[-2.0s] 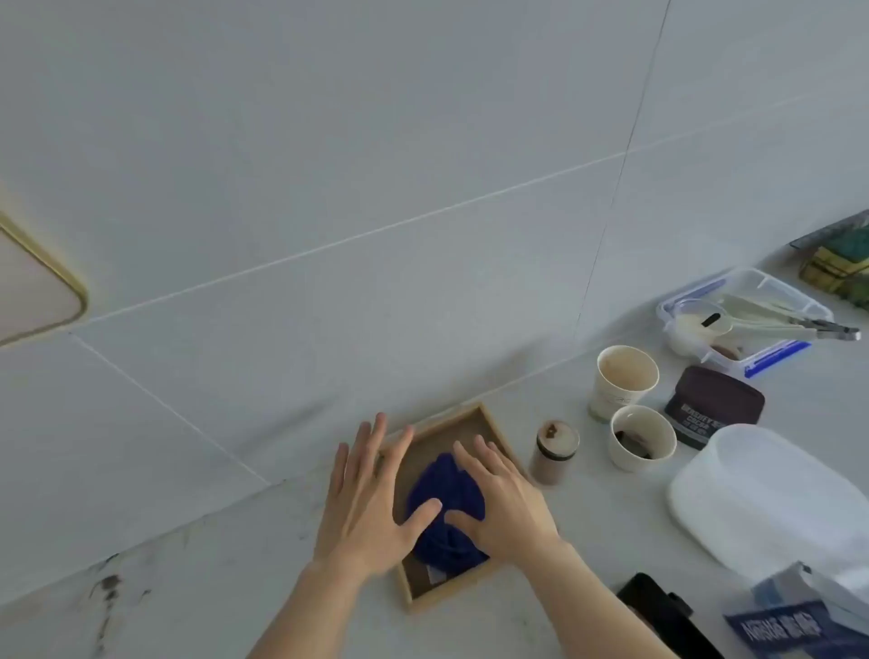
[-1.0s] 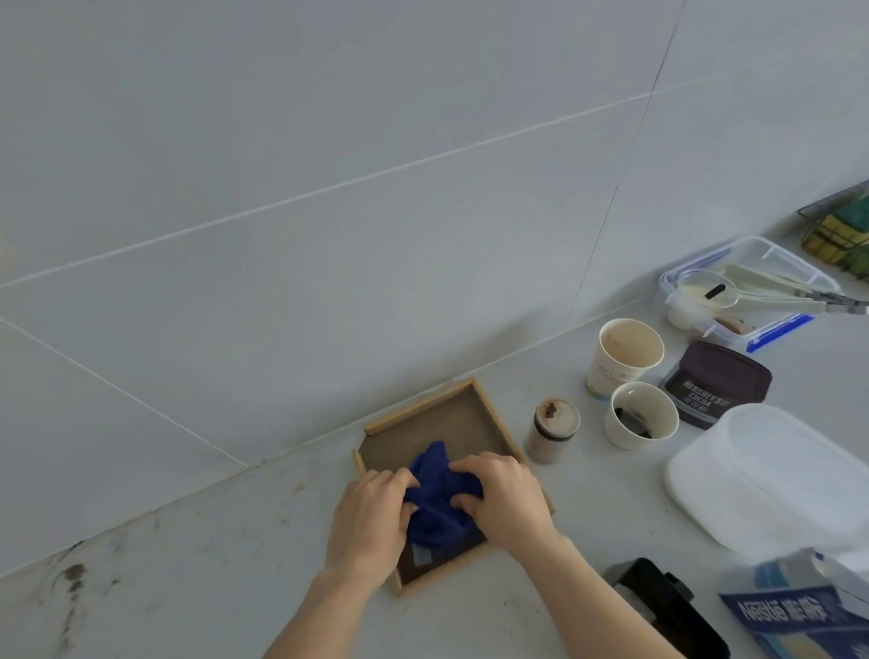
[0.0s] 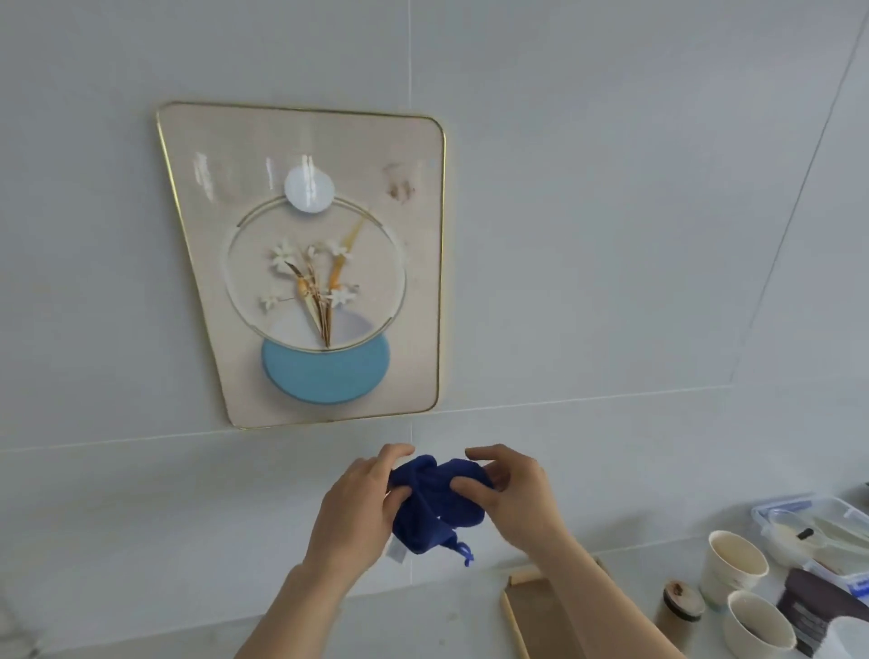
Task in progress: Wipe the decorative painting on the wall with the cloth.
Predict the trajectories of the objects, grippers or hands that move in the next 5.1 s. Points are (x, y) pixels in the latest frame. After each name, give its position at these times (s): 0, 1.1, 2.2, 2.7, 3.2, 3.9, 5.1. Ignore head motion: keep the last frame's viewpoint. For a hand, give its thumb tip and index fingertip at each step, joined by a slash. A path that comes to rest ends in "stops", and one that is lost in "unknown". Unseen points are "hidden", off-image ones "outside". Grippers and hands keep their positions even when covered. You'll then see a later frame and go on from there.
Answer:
blue cloth: (436, 500) (405, 231) (404, 351) (424, 338) (379, 157) (379, 170) (428, 292)
left hand: (403, 480)/(413, 452) (361, 279)/(352, 237) (359, 275)/(343, 226) stops
right hand: (457, 487)/(464, 462) (423, 252)/(419, 208) (424, 359)/(405, 345) (436, 343)/(430, 311) (394, 161)/(402, 115) (387, 176)/(380, 150) (455, 297)/(427, 293)

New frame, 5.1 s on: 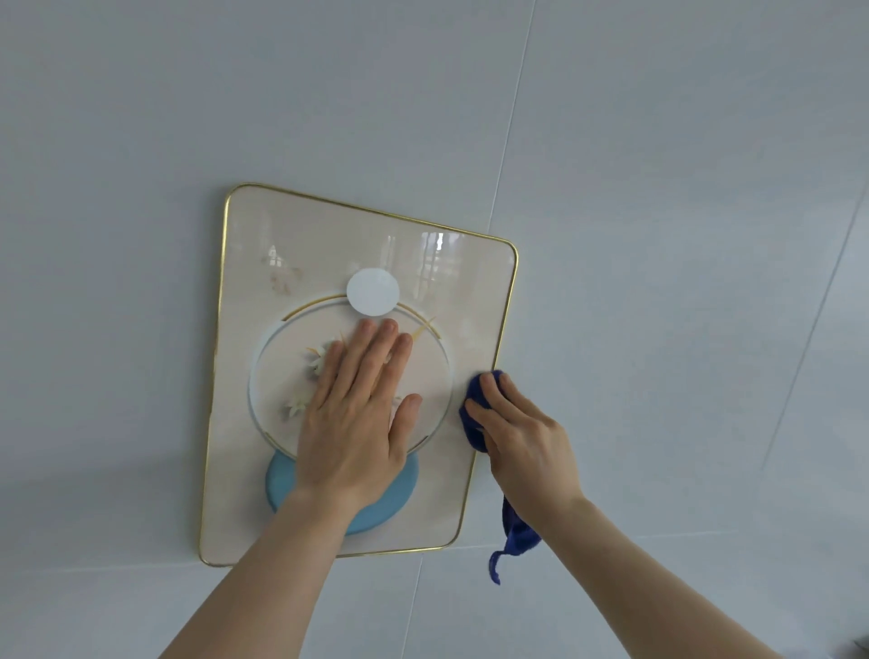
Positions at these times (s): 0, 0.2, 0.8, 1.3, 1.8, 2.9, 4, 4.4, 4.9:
blue cloth: (485, 419) (494, 521) (341, 292) (273, 271) (261, 272) (295, 339) (333, 376) (379, 429) (408, 526)
left hand: (410, 390)/(400, 335) (393, 390)/(389, 340) (244, 322)/(206, 256) (238, 331)/(211, 268) (223, 325)/(210, 268) (227, 328)/(211, 269) (229, 327)/(207, 270) (234, 329)/(207, 272) (223, 335)/(209, 276)
right hand: (506, 424)/(473, 414) (507, 442)/(478, 440) (352, 265)/(343, 225) (279, 253)/(278, 210) (245, 256)/(246, 222) (268, 336)/(263, 305) (324, 379)/(312, 350) (371, 420)/(356, 397) (421, 463)/(409, 472)

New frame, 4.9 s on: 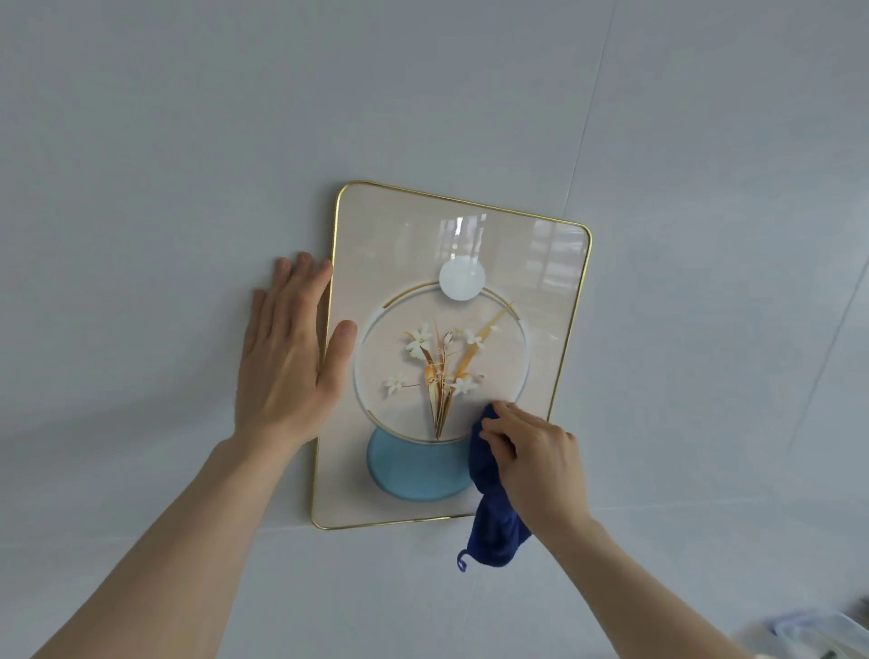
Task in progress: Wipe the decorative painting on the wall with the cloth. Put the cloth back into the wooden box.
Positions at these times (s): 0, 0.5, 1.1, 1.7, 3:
blue cloth: (494, 492) (474, 596) (536, 653) outside outside
left hand: (341, 319)/(320, 264) (472, 575)/(461, 504) (483, 604)/(485, 571) (620, 647)/(621, 622) outside
right hand: (504, 436)/(493, 444) (516, 493)/(506, 496) (624, 576)/(617, 578) (718, 624)/(720, 625) outside

